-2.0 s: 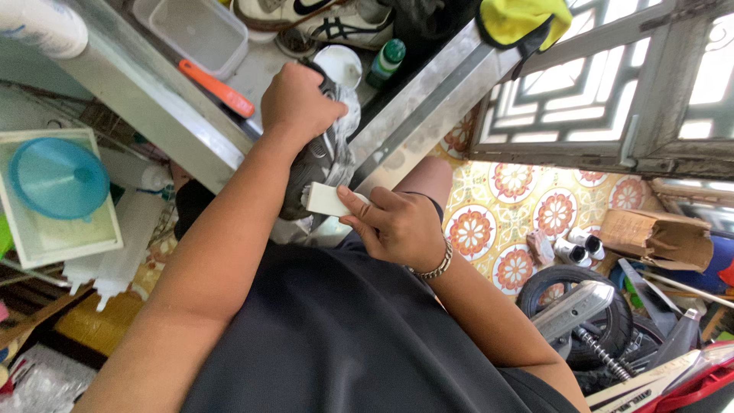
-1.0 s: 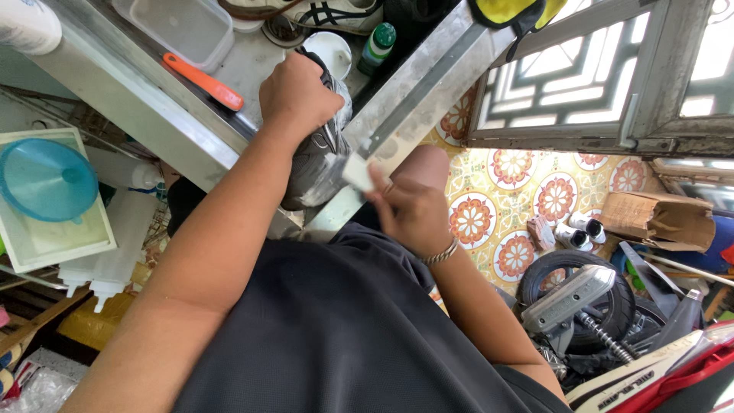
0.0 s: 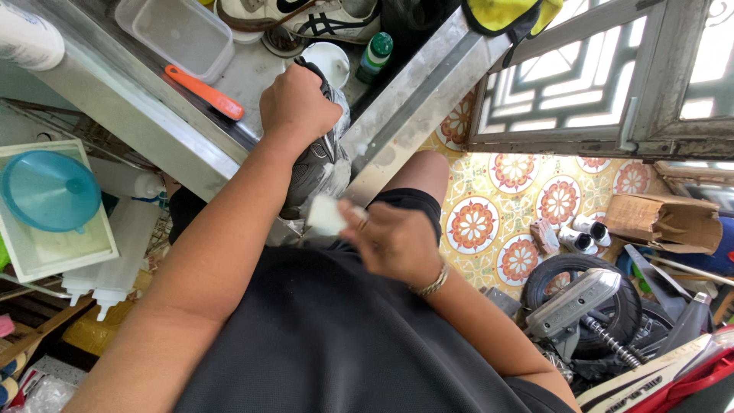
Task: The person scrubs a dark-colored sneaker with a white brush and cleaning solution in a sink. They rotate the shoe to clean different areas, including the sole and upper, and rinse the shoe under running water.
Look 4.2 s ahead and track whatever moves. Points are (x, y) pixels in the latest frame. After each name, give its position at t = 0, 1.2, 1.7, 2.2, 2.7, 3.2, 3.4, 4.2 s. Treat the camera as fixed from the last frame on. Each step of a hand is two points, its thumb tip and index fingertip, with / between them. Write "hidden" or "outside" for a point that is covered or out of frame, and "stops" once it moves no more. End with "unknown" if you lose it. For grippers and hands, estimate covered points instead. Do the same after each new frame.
white scrub brush: (333, 215) (342, 205) (328, 220) (364, 170) (355, 182) (339, 193) (338, 200) (345, 199)
left hand: (329, 108)/(314, 109) (328, 109)/(319, 109) (338, 121)/(307, 117) (351, 128)/(321, 125) (352, 129)/(322, 124) (351, 128)/(320, 123) (352, 126)/(326, 124) (346, 120)/(321, 118)
right hand: (351, 239)/(346, 210) (358, 226)/(353, 194) (347, 241)/(339, 211) (366, 187)/(366, 157) (365, 202)/(364, 175) (357, 213)/(351, 182) (358, 220)/(352, 192) (363, 222)/(357, 189)

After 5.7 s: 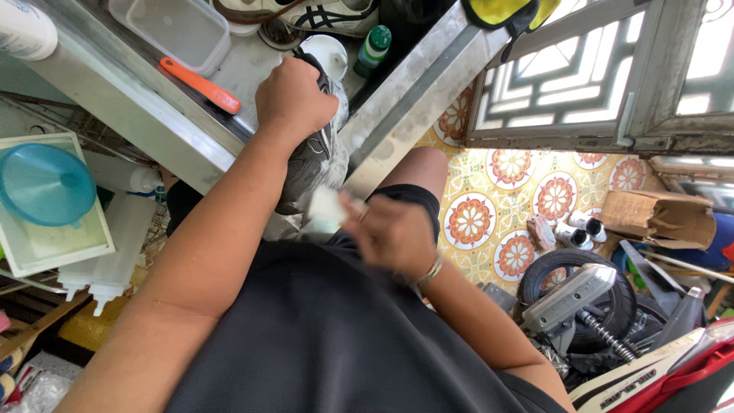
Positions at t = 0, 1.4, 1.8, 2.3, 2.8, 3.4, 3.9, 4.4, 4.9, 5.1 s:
dark gray sneaker: (313, 147) (296, 174) (294, 183) (290, 178) (292, 192) (304, 172) (290, 160) (282, 168) (281, 156) (275, 159)
white scrub brush: (330, 208) (375, 145) (356, 179) (356, 169) (374, 145) (379, 138) (379, 129) (367, 135) (359, 144) (363, 121)
left hand: (323, 100)/(312, 101) (334, 145)/(323, 144) (329, 155)/(317, 154) (318, 149)/(308, 151) (331, 169)/(307, 156) (343, 189)/(329, 179) (328, 191)/(323, 182) (312, 197)/(318, 190) (313, 184)/(307, 191) (317, 193)/(317, 191)
right hand: (346, 226)/(341, 193) (379, 168)/(382, 141) (370, 202)/(366, 176) (368, 194)/(368, 161) (379, 168)/(381, 147) (389, 162)/(387, 143) (385, 150)/(395, 159) (376, 162)/(378, 129) (364, 169)/(369, 140) (370, 149)/(374, 125)

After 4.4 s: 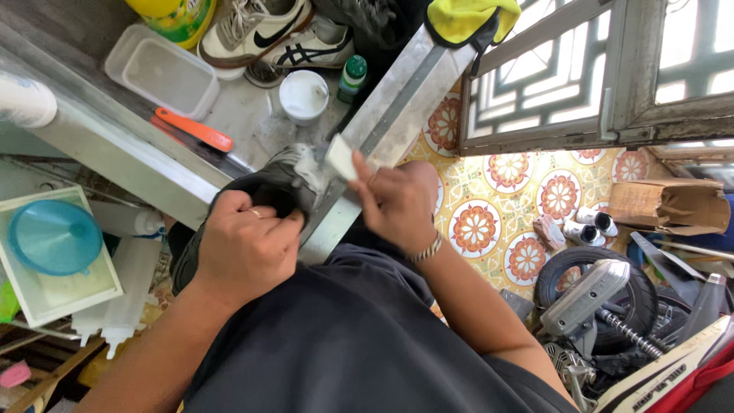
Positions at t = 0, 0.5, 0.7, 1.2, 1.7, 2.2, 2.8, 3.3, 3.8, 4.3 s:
dark gray sneaker: (262, 201) (260, 190) (254, 193) (237, 168) (261, 200) (249, 179) (246, 91) (245, 175) (251, 187) (251, 180)
white scrub brush: (343, 159) (335, 169) (337, 146) (318, 163) (327, 144) (328, 167) (369, 82) (343, 106) (320, 128) (322, 217)
left hand: (294, 226)/(299, 218) (293, 212)/(289, 220) (298, 221)/(298, 219) (273, 191)/(272, 186) (301, 224)/(300, 220) (291, 205)/(290, 198) (256, 145)/(223, 108) (279, 247)/(203, 186) (287, 244)/(238, 175) (302, 247)/(277, 180)
right hand: (356, 184)/(353, 152) (343, 192)/(344, 164) (347, 172)/(348, 149) (326, 188)/(330, 161) (334, 170)/(335, 147) (337, 192)/(336, 163) (378, 109)/(382, 85) (307, 94)/(313, 93) (331, 147)/(331, 125) (335, 235)/(329, 212)

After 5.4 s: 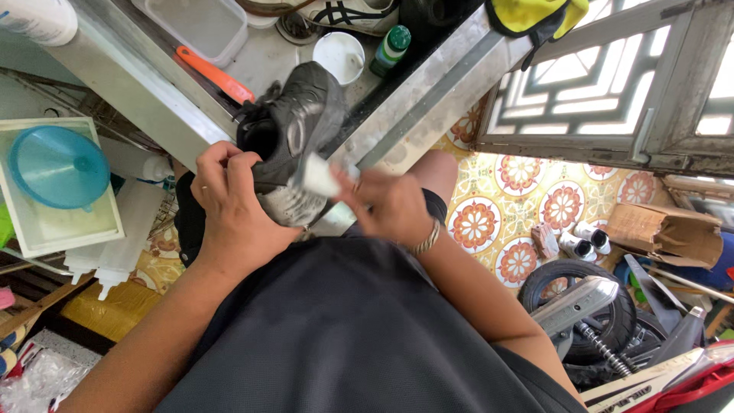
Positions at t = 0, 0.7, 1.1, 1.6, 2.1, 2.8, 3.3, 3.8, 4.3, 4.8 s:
white scrub brush: (325, 178) (328, 163) (323, 181) (315, 196) (340, 170) (321, 219) (330, 203) (354, 180) (342, 172) (317, 181)
left hand: (304, 214)/(255, 155) (297, 213)/(260, 155) (303, 213)/(258, 156) (300, 215)/(269, 155) (307, 211)/(273, 160) (308, 211)/(270, 158) (328, 204)/(275, 142) (333, 204)/(307, 137) (311, 213)/(274, 162) (311, 214)/(267, 162)
right hand: (337, 197)/(329, 171) (336, 184)/(346, 180) (335, 204)/(330, 174) (335, 216)/(326, 184) (350, 189)/(346, 157) (342, 242)/(332, 211) (349, 223)/(343, 191) (365, 201)/(363, 170) (353, 191)/(351, 163) (334, 205)/(327, 172)

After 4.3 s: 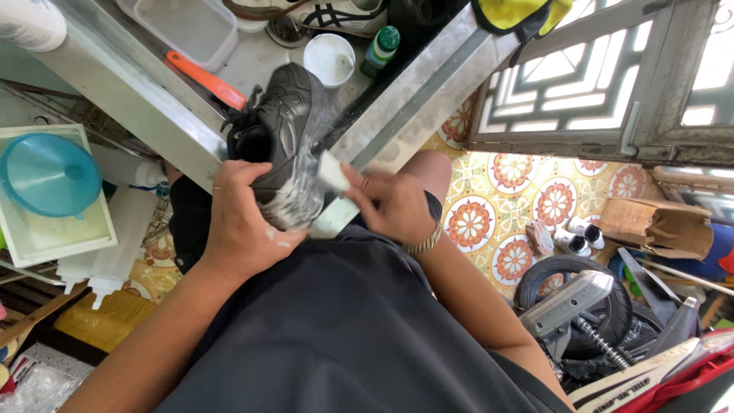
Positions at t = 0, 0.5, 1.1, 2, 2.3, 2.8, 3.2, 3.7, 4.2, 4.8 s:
dark gray sneaker: (283, 140) (288, 143) (275, 178) (270, 200) (261, 207) (243, 219) (240, 216) (250, 220) (249, 216) (244, 211)
white scrub brush: (335, 173) (310, 183) (312, 193) (316, 205) (315, 210) (334, 165) (317, 193) (338, 165) (340, 160) (340, 141)
left hand: (305, 215)/(267, 166) (305, 216)/(259, 166) (283, 247)/(252, 203) (266, 274)/(241, 224) (247, 283)/(222, 228) (217, 299)/(192, 226) (219, 283)/(191, 213) (223, 298)/(201, 223) (233, 293)/(207, 231) (223, 282)/(191, 219)
right hand: (347, 192)/(343, 164) (327, 206)/(319, 174) (326, 220)/(326, 187) (335, 225)/(326, 195) (337, 231)/(323, 199) (351, 183)/(343, 156) (336, 213)/(321, 181) (350, 183)/(342, 151) (350, 181)/(343, 147) (351, 160)/(345, 139)

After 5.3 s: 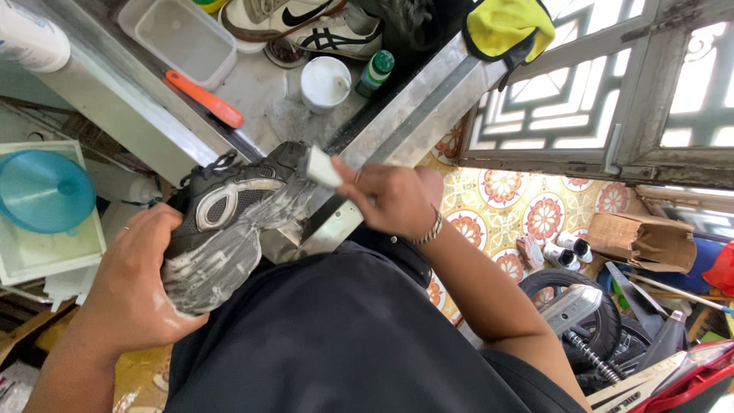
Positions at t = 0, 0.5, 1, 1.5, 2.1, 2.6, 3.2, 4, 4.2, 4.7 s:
dark gray sneaker: (237, 220) (258, 222) (256, 219) (237, 205) (230, 208) (292, 147) (289, 177) (261, 131) (262, 131) (276, 132)
white scrub brush: (326, 170) (347, 163) (317, 208) (345, 92) (320, 85) (363, 82) (353, 103) (388, 117) (381, 133) (364, 167)
left hand: (211, 296)/(185, 219) (234, 298)/(214, 238) (242, 288)/(214, 230) (197, 257)/(190, 209) (181, 251)/(175, 202) (262, 243)/(229, 182) (311, 186)/(286, 114) (339, 169)/(341, 86) (338, 168)/(340, 81) (350, 176)/(339, 96)
right hand: (345, 194)/(338, 165) (356, 180)/(350, 152) (335, 227)/(319, 191) (354, 116)/(356, 87) (332, 96)/(339, 92) (334, 131)/(335, 95) (362, 140)/(374, 83) (385, 153)/(377, 108) (383, 157)/(378, 108) (375, 184)/(361, 147)

